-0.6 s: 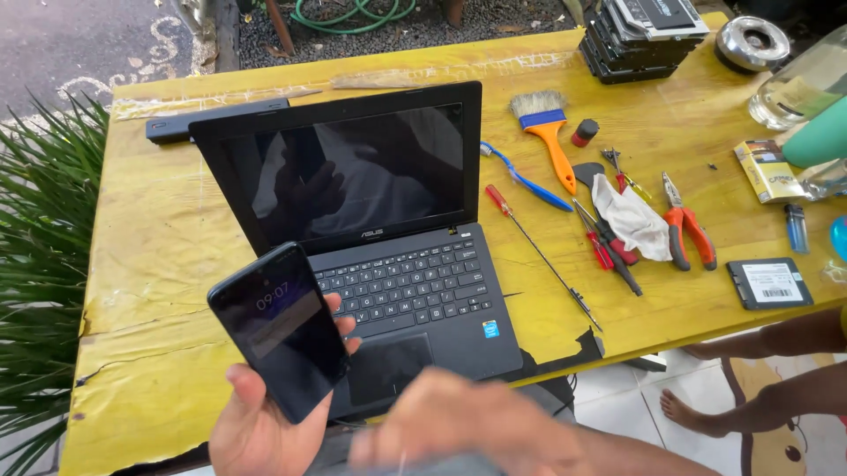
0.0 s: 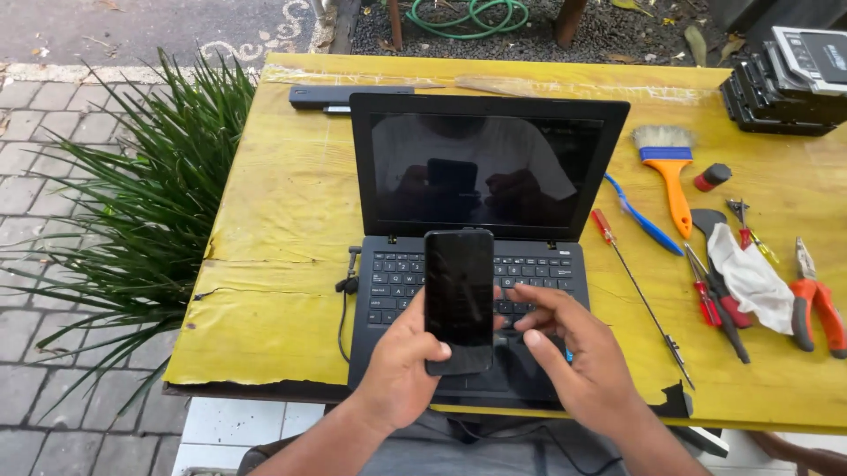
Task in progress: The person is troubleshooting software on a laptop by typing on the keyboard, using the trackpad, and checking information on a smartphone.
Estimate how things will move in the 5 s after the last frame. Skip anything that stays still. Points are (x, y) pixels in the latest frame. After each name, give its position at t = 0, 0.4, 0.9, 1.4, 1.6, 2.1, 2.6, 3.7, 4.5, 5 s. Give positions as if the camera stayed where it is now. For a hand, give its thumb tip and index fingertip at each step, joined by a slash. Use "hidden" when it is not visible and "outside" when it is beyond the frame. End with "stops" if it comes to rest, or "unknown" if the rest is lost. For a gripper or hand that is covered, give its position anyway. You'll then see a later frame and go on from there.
black smartphone: (459, 301) (464, 309) (462, 322) (464, 327) (475, 332) (473, 338) (224, 263) (202, 237) (209, 240) (215, 244)
left hand: (448, 347)/(477, 277) (447, 328)/(481, 287) (421, 311)/(489, 308) (425, 319)/(496, 315) (436, 324)/(488, 316) (432, 338)/(483, 313) (168, 291)/(233, 241) (248, 283)/(175, 227) (249, 284)/(175, 225) (214, 281)/(192, 225)
right hand: (528, 331)/(517, 287) (514, 346)/(506, 287) (519, 364)/(508, 297) (511, 371)/(506, 299) (506, 375)/(507, 304) (514, 392)/(512, 307) (590, 327)/(598, 262) (636, 312)/(644, 265) stops

